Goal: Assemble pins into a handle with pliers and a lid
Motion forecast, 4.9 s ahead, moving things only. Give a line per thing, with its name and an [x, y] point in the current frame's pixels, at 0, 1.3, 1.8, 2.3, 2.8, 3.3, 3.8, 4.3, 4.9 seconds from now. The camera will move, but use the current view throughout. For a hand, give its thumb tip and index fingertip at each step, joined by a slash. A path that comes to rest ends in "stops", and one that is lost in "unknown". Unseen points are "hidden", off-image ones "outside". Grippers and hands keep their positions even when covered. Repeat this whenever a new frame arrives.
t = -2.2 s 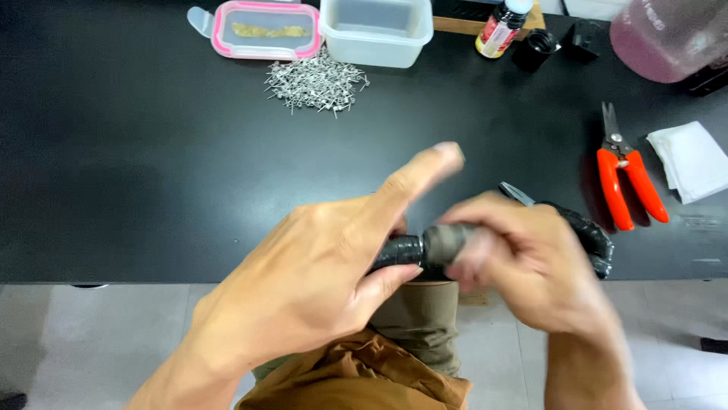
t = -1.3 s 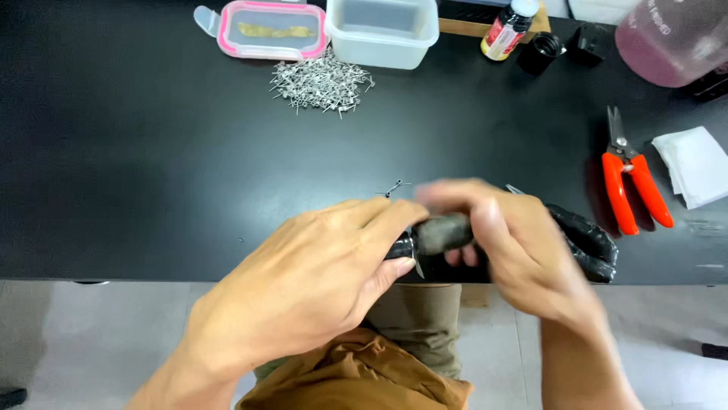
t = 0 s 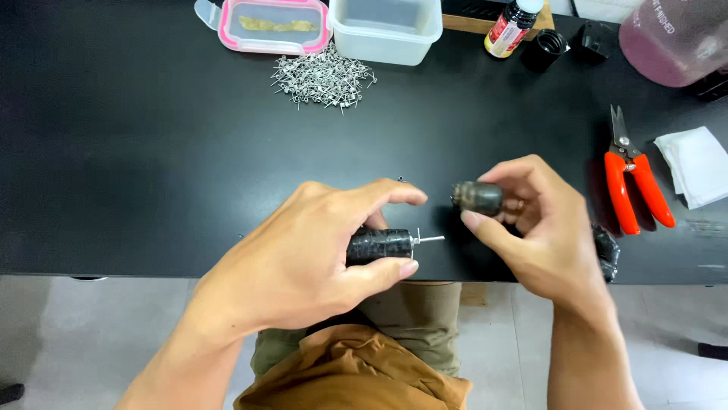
black taped handle with metal rod: [378, 245] [307, 185] [327, 199] [368, 238] [376, 254] [362, 235] [358, 202] [357, 203] [351, 205]
dark cylindrical lid: [478, 197] [486, 155] [499, 159] stops
pliers with black taped grips: [603, 248] [603, 248] [603, 248] [603, 248] [603, 248] [569, 222] [480, 233] [459, 225] [454, 233]
thin silver wire pin: [402, 179] [402, 179] [399, 185] [441, 226] [436, 247] [418, 221] [417, 170] [408, 165] [407, 167]
left hand: [409, 265]/[419, 207] [329, 197]/[331, 105] [357, 213]/[372, 157] [406, 260]/[414, 239] [411, 275]/[436, 254] [391, 246]/[424, 221] [390, 212]/[421, 160] [392, 210]/[418, 148] [384, 211]/[407, 144]
right hand: [467, 215]/[484, 187] [492, 170]/[498, 164] [406, 192]/[403, 189] [437, 235]/[449, 234] [426, 253]/[442, 246] [570, 253]/[568, 184] [462, 237]/[464, 185] [452, 226]/[449, 177] [440, 230]/[442, 187]

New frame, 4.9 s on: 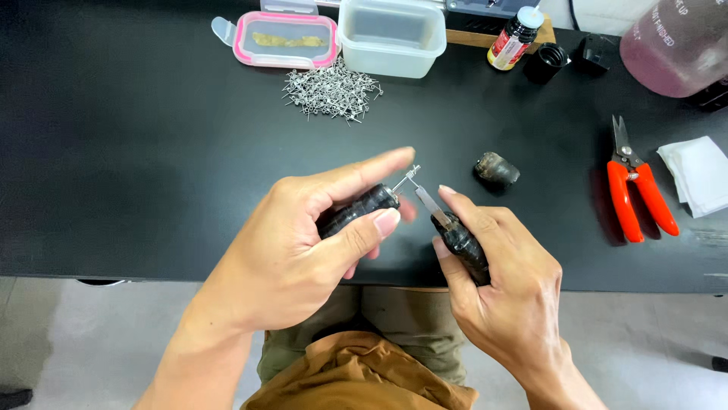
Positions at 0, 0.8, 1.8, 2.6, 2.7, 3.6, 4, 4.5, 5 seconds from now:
black taped handle with metal rod: [358, 211] [341, 191] [344, 215] [344, 220] [334, 214] [361, 243] [340, 212] [346, 212] [346, 217]
pliers with black taped grips: [457, 239] [484, 264] [484, 282] [487, 284] [489, 275] [532, 219] [469, 244] [461, 252] [458, 252]
thin silver wire pin: [412, 175] [397, 199] [400, 224] [400, 229] [398, 220] [442, 239] [415, 197] stops
left hand: [390, 217]/[412, 154] [397, 205]/[385, 171] [396, 236]/[388, 197] [395, 243]/[387, 203] [385, 235]/[376, 194] [418, 267]/[417, 207] [410, 230]/[392, 161] [415, 226]/[399, 160] [412, 230]/[397, 165]
right hand: [444, 236]/[445, 194] [489, 247]/[466, 218] [482, 258]/[461, 233] [487, 259]/[461, 237] [485, 261]/[462, 231] [487, 225]/[470, 174] [443, 253]/[421, 203] [434, 258]/[414, 223] [442, 257]/[427, 205]

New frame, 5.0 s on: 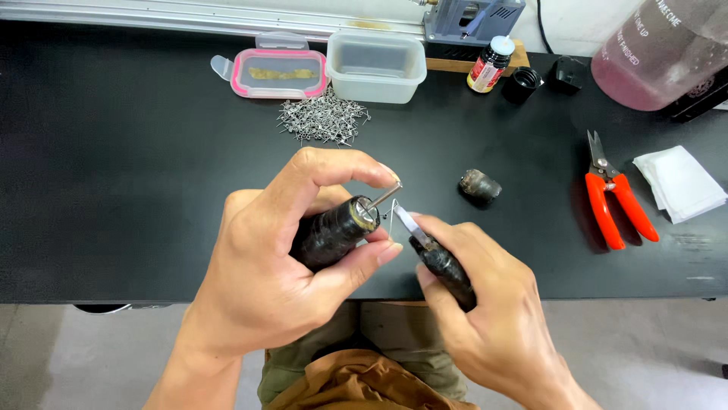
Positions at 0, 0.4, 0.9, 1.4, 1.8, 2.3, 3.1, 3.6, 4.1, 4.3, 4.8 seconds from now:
black taped handle with metal rod: [333, 233] [335, 253] [356, 227] [401, 251] [378, 242] [383, 246] [374, 274] [376, 279] [376, 279] [377, 283] [373, 272]
pliers with black taped grips: [438, 262] [471, 251] [553, 224] stops
thin silver wire pin: [392, 216] [403, 231] [421, 252] [437, 280] [448, 262] [437, 275] [447, 281] [442, 295] [442, 295] [442, 296] [434, 280]
left hand: [394, 243]/[375, 186] [409, 264]/[378, 205] [410, 253]/[402, 209] [449, 291]/[444, 236] [412, 268]/[425, 244] [433, 275]/[429, 245] [403, 299]/[425, 254] [407, 310]/[430, 262] [406, 310]/[429, 263] [407, 311]/[432, 270] [402, 290]/[419, 266]
right hand: [428, 269]/[411, 220] [458, 264]/[463, 194] [527, 221]/[550, 191] [438, 274]/[435, 269] [448, 257]/[441, 254] [446, 272]/[446, 272] [446, 274]/[444, 270] [431, 278]/[430, 285] [431, 278]/[428, 285] [432, 282]/[428, 284] [472, 188]/[488, 160]

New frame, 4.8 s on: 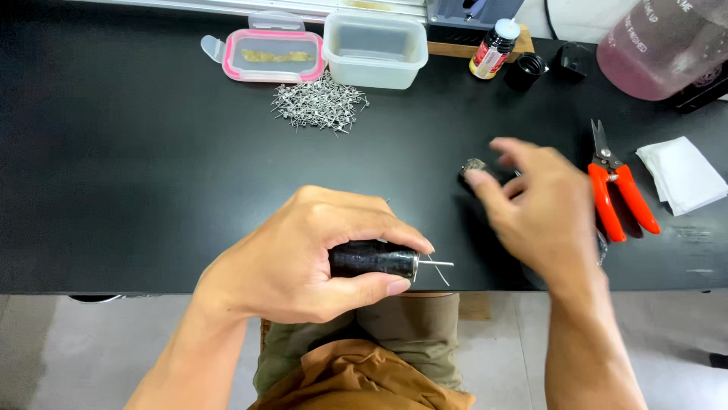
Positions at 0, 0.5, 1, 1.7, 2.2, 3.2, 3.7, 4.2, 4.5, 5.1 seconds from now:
black taped handle with metal rod: [373, 261] [373, 246] [377, 249] [380, 251] [397, 259] [394, 248] [389, 251] [374, 255] [370, 247] [344, 224]
dark cylindrical lid: [475, 172] [471, 234] [469, 250] [448, 253] [453, 253] [438, 237] [436, 239] [487, 230] [489, 184] [491, 174]
thin silver wire pin: [437, 269] [432, 252] [428, 256] [421, 259] [428, 249] [412, 250] [408, 246] [410, 250] [404, 243] [378, 223]
left hand: [404, 280]/[422, 255] [415, 268]/[421, 235] [415, 270]/[421, 236] [415, 272]/[418, 245] [414, 286]/[431, 162] [404, 266]/[407, 239] [398, 271]/[414, 183] [404, 288]/[414, 195] [397, 267]/[409, 210] [370, 241]/[372, 222]
right hand: [475, 175]/[491, 146] [467, 258]/[458, 218] [457, 275]/[477, 244] [452, 278]/[469, 242] [450, 275]/[447, 237] [441, 271]/[435, 219] [432, 261]/[417, 229] [472, 258]/[494, 213] [472, 197]/[500, 170] [478, 186]/[495, 160]

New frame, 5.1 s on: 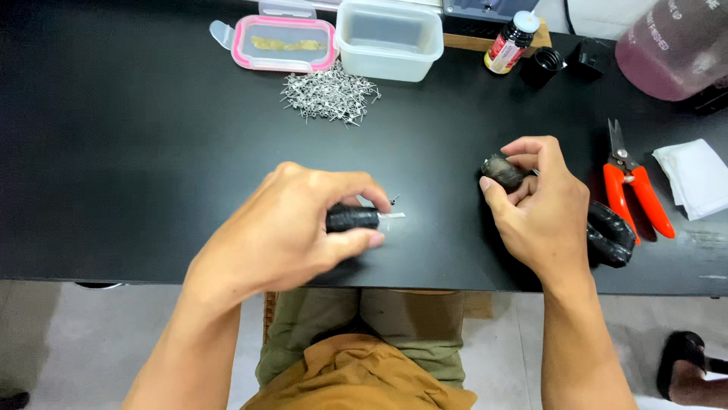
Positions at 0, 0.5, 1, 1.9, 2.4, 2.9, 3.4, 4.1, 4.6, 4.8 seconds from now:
black taped handle with metal rod: [351, 219] [292, 160] [325, 201] [370, 248] [372, 249] [376, 250] [370, 227] [363, 205] [361, 209] [357, 210]
pliers with black taped grips: [602, 231] [602, 231] [602, 231] [602, 231] [602, 231] [602, 231] [592, 203] [467, 230] [463, 235] [458, 239]
thin silver wire pin: [394, 202] [394, 202] [394, 202] [449, 226] [446, 238] [431, 242] [425, 209] [415, 168] [412, 172] [408, 176]
left hand: [378, 238]/[380, 218] [303, 171]/[300, 70] [351, 212]/[367, 153] [408, 268]/[426, 222] [405, 267]/[427, 225] [407, 267]/[435, 238] [396, 235]/[427, 209] [396, 214]/[425, 162] [392, 218]/[421, 162] [390, 218]/[412, 154]
right hand: [489, 184]/[507, 158] [496, 181]/[517, 162] [393, 216]/[399, 197] [450, 235]/[454, 225] [432, 247]/[445, 240] [466, 221]/[481, 218] [574, 214]/[579, 172] [452, 227]/[451, 183] [445, 231]/[443, 186] [439, 236]/[439, 191]

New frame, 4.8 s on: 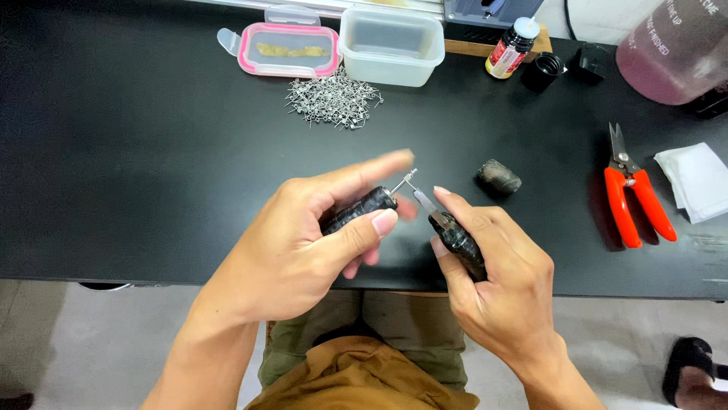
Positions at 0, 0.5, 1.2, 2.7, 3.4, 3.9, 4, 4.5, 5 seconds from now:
black taped handle with metal rod: [358, 212] [324, 185] [345, 212] [355, 224] [356, 226] [352, 227] [353, 226] [358, 232] [378, 248]
pliers with black taped grips: [455, 239] [486, 269] [486, 285] [489, 291] [484, 290] [493, 288] [490, 287] [494, 290] [514, 247]
thin silver wire pin: [408, 179] [395, 208] [390, 227] [403, 240] [410, 233] [407, 233] [409, 232] [410, 236] [428, 250]
left hand: [390, 219]/[413, 158] [367, 187]/[364, 164] [394, 238]/[389, 202] [402, 256]/[400, 214] [412, 253]/[401, 213] [407, 252]/[396, 213] [409, 253]/[398, 214] [409, 257]/[403, 220] [411, 271]/[424, 215]
right hand: [439, 238]/[439, 194] [477, 259]/[467, 225] [481, 267]/[462, 238] [483, 271]/[460, 246] [482, 269]/[458, 249] [502, 266]/[469, 243] [485, 269]/[465, 243] [476, 268]/[464, 248] [487, 249]/[474, 217]

